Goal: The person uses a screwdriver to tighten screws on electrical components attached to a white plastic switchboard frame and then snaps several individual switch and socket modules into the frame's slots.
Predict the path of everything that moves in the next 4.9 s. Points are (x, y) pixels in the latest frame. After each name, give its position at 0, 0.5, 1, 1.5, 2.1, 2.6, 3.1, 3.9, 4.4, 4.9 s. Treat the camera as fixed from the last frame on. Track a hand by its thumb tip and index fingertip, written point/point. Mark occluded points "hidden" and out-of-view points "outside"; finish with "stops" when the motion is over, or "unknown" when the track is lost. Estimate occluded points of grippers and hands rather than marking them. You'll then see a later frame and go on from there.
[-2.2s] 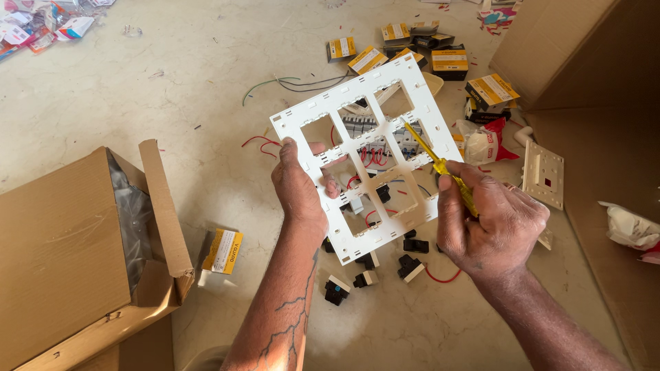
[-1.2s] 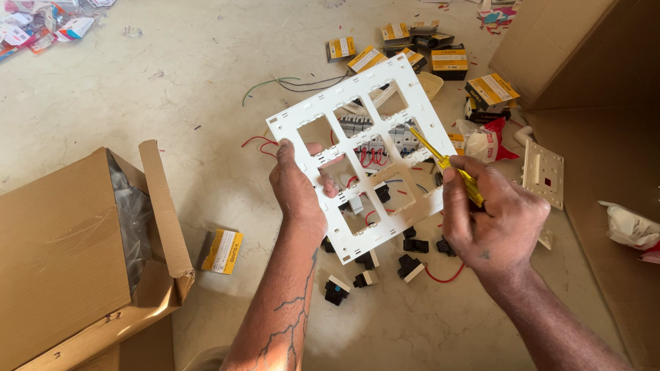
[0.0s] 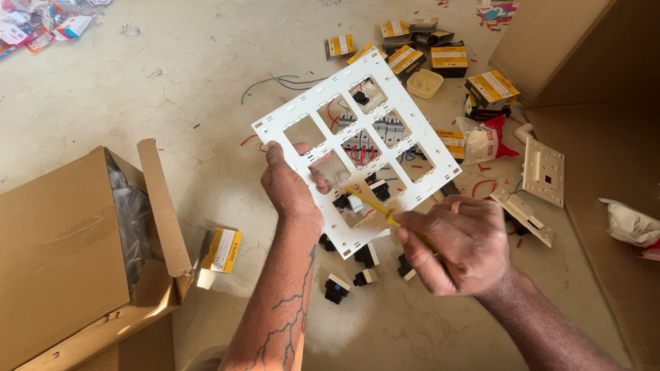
yellow screwdriver: (394, 218) (420, 195) (419, 197) (410, 205) (419, 195) (425, 189) (424, 189) (436, 177) (454, 166) (445, 175)
right hand: (406, 227)/(403, 217) (436, 201)/(434, 193) (436, 205)/(434, 196) (422, 212)/(418, 205) (433, 200)/(431, 194) (440, 195)/(438, 188) (441, 194)/(437, 189) (447, 180)/(446, 176) (468, 171)/(466, 169) (456, 174)/(457, 171)

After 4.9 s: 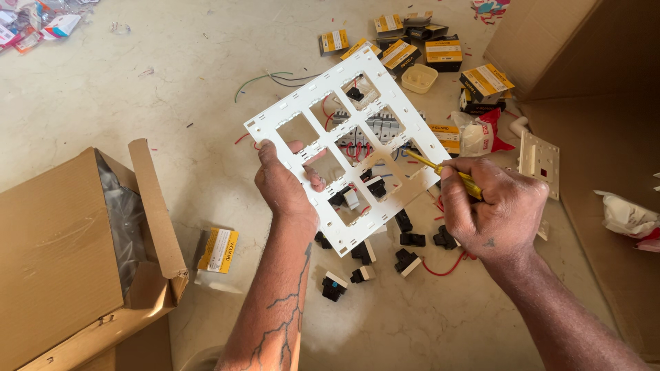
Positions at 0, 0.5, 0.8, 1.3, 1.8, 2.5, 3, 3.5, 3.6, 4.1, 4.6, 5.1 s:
white plastic switchboard frame: (350, 149) (349, 149) (350, 149) (351, 149) (353, 150) (369, 149) (376, 156) (377, 157) (376, 157) (379, 159) stops
yellow screwdriver: (440, 170) (442, 168) (445, 165) (432, 169) (414, 187) (404, 185) (396, 193) (403, 190) (398, 192) (405, 190) stops
left hand: (262, 140)/(297, 145) (262, 141)/(298, 145) (262, 141)/(299, 145) (265, 140)/(300, 146) (266, 140)/(302, 144) (284, 130)/(321, 143) (297, 128)/(331, 145) (299, 127)/(332, 145) (299, 127)/(332, 146) (303, 128)/(336, 147) (305, 126)/(339, 147) (307, 127)/(341, 148)
right hand: (451, 168)/(452, 166) (456, 168)/(454, 167) (458, 167)/(456, 166) (443, 174)/(444, 170) (425, 195)/(423, 186) (418, 200)/(417, 192) (409, 209)/(406, 198) (417, 203)/(417, 197) (413, 207)/(412, 199) (416, 200)/(418, 193) stops

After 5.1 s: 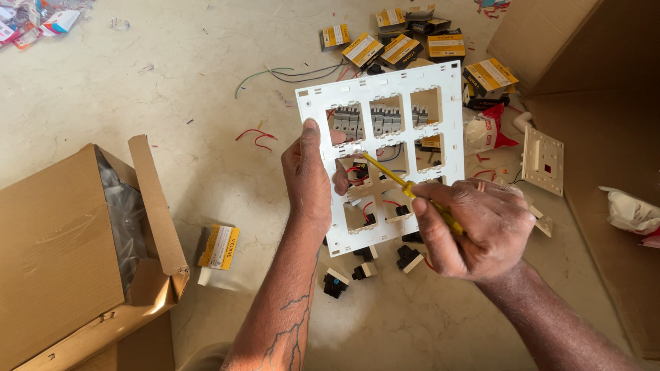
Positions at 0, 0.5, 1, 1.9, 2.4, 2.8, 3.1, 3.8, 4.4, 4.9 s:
white plastic switchboard frame: (386, 158) (381, 160) (381, 159) (378, 162) (377, 158) (377, 160) (378, 159) (311, 130) (317, 136) (323, 134)
yellow screwdriver: (409, 189) (412, 172) (420, 166) (420, 166) (398, 181) (397, 181) (421, 160) (514, 138) (458, 235) (459, 229)
white socket module: (399, 213) (399, 213) (399, 213) (399, 213) (399, 213) (399, 213) (399, 213) (399, 213) (389, 221) (384, 224)
left hand: (308, 123)/(343, 144) (308, 123)/(339, 144) (307, 122)/(338, 143) (308, 123)/(338, 146) (306, 122)/(339, 145) (307, 123)/(338, 145) (306, 121)/(337, 145) (231, 150)/(270, 140) (238, 154)/(276, 144) (240, 152)/(280, 142)
right hand: (423, 196)/(423, 189) (419, 181)/(428, 170) (425, 171)/(442, 157) (421, 170)/(439, 168) (401, 191)/(416, 187) (400, 191)/(417, 189) (423, 166)/(441, 170) (486, 140)/(480, 155) (395, 246)/(362, 223) (399, 230)/(378, 218)

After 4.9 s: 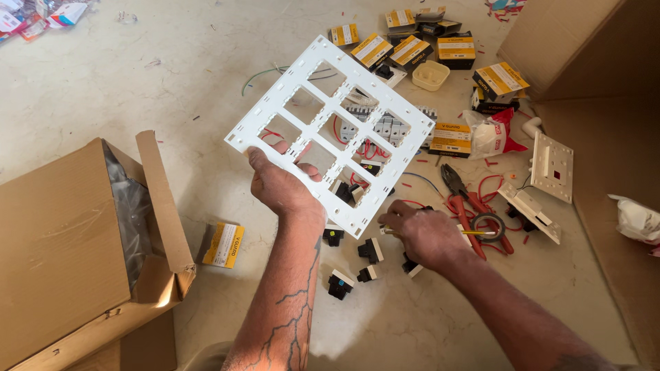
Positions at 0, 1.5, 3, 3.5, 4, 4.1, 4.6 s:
white plastic switchboard frame: (331, 134) (366, 147) (365, 163) (370, 163) (382, 169) stops
yellow screwdriver: (464, 233) (479, 201) (446, 193) (449, 195) (485, 170) (491, 166) (513, 156)
white socket module: (390, 227) (463, 146) (417, 185) (432, 180) (472, 155) (477, 151) (501, 138)
white and black switch module with red wire: hidden (390, 211) (402, 211) (408, 215) (428, 200) (421, 196) (416, 194)
left hand: (248, 151)/(287, 141) (283, 132)/(319, 137) (284, 145)/(320, 150) (286, 146)/(321, 150) (304, 141)/(338, 150) (302, 139)/(336, 149) (299, 138)/(333, 149)
right hand: (404, 233)/(383, 220) (489, 152)/(484, 133) (405, 196)/(422, 160) (411, 197)/(439, 179) (443, 168)/(475, 161) (445, 163)/(480, 154) (468, 142)/(498, 151)

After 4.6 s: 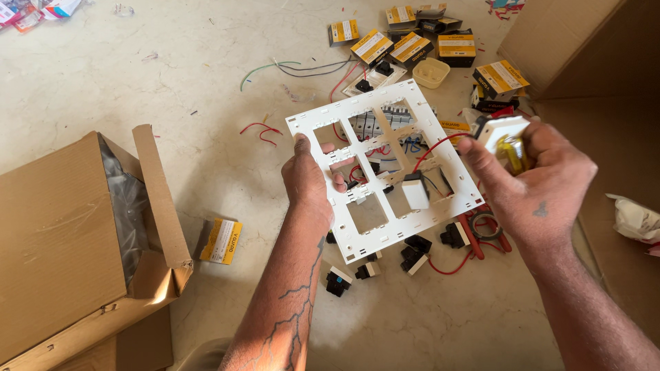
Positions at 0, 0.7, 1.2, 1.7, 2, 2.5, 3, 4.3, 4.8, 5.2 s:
white plastic switchboard frame: (382, 167) (380, 164) (378, 160) (378, 161) (378, 159) (362, 151) (360, 151) (375, 140) (372, 131) (384, 136)
yellow screwdriver: (513, 155) (510, 165) (544, 151) (556, 148) (538, 151) (530, 153) (514, 158) (465, 170) (482, 154) (480, 169)
white socket module: (502, 136) (491, 136) (524, 122) (532, 123) (512, 129) (504, 136) (494, 144) (441, 162) (433, 163) (440, 181)
white and black switch module with red wire: (416, 192) (408, 189) (437, 169) (445, 173) (434, 172) (418, 150) (417, 140) hidden hidden hidden
left hand: (298, 135)/(332, 146) (296, 136)/(330, 146) (293, 134)/(328, 142) (292, 134)/(327, 143) (291, 135)/(325, 143) (273, 141)/(309, 140) (273, 149)/(306, 145) (294, 119)/(332, 133) (285, 116)/(323, 128) (297, 113)/(332, 131)
right hand: (468, 140)/(498, 149) (450, 152)/(489, 134) (482, 128)/(527, 106) (496, 124)/(526, 122) (476, 141)/(510, 124) (473, 152)/(507, 117) (484, 160)/(503, 122) (420, 178)/(461, 149) (432, 170)/(471, 140) (435, 178)/(453, 173)

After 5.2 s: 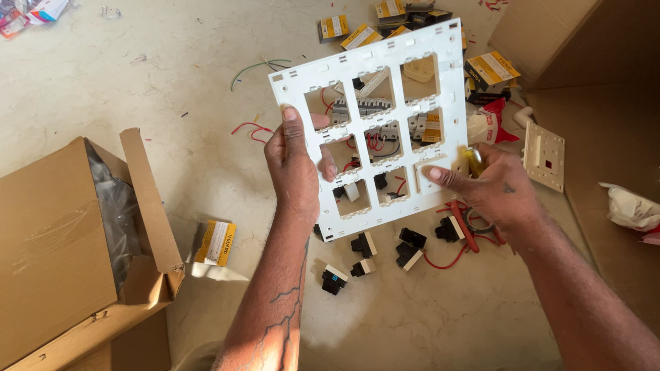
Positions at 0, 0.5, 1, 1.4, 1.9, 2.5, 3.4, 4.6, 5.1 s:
white plastic switchboard frame: (375, 132) (379, 155) (350, 154) (352, 113) (365, 114) (398, 143) (389, 155) (411, 146) (406, 148)
yellow screwdriver: (473, 162) (444, 179) (440, 177) (468, 186) (447, 204) (417, 247) (431, 213) (449, 203) (447, 202)
white socket module: (433, 175) (421, 194) (407, 185) (403, 97) (421, 100) (462, 150) (400, 112) (427, 107) (421, 98)
white and black switch module with red wire: hidden hidden hidden hidden hidden (413, 185) (416, 170) (420, 159) (416, 144)
left hand: (286, 111)/(323, 129) (305, 112)/(332, 135) (269, 117)/(300, 137) (250, 140)/(284, 134) (254, 137)/(291, 130) (291, 128)/(327, 132) (385, 151)/(391, 163) (400, 148)/(406, 134) (418, 162)/(401, 118)
right hand: (428, 173)/(447, 167) (411, 198)/(434, 182) (410, 200)/(434, 168) (451, 149)/(433, 168) (418, 170)/(421, 172) (445, 180)/(414, 167) (440, 152)/(413, 155) (441, 145)/(425, 157) (453, 140)/(438, 161)

